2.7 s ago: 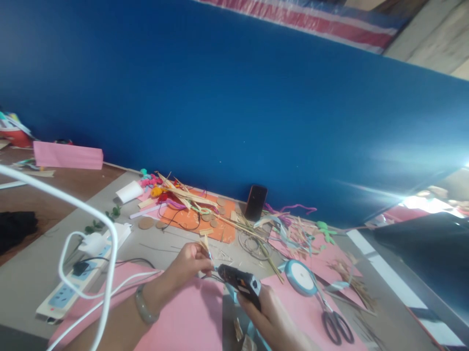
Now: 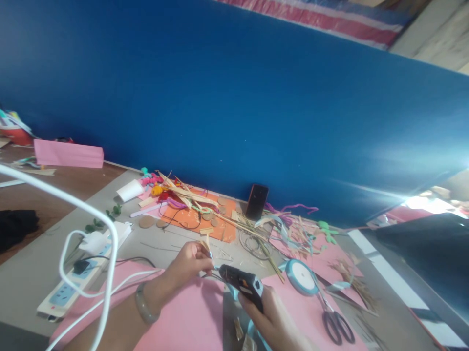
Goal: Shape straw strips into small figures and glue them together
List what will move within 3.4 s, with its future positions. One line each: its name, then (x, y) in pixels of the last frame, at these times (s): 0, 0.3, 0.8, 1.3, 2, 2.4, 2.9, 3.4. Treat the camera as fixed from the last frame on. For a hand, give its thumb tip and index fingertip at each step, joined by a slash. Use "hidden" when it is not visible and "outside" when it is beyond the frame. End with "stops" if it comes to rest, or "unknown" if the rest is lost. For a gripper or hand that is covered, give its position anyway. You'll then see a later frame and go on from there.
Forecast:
black hot glue gun: (242, 283) (243, 285) (240, 282) (240, 284) (261, 243) stops
small straw strip figure: (208, 246) (209, 246) (208, 245) (208, 246) (206, 241) (208, 243) (210, 250) (210, 255)
light blue ribbon strip: (234, 294) (236, 295) (233, 294) (234, 295) (236, 301) (237, 301) (234, 278) (236, 303)
right hand: (243, 292)/(247, 305) (244, 291)/(249, 306) (241, 291)/(247, 304) (241, 292)/(247, 305) (265, 252)/(266, 248) (260, 252)/(261, 240) (226, 271)/(220, 271) (226, 271)/(218, 270)

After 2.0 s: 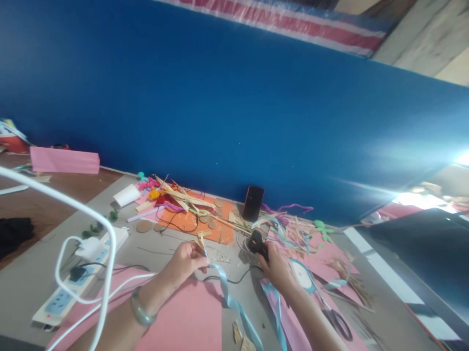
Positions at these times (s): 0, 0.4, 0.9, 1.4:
small straw strip figure: (202, 244) (205, 245) (207, 252) (207, 257)
light blue ribbon strip: (232, 302) (233, 302) (230, 279) (233, 304)
right hand: (262, 252)/(263, 248) (256, 252)/(258, 241) (222, 273)/(217, 272) (223, 273)/(215, 271)

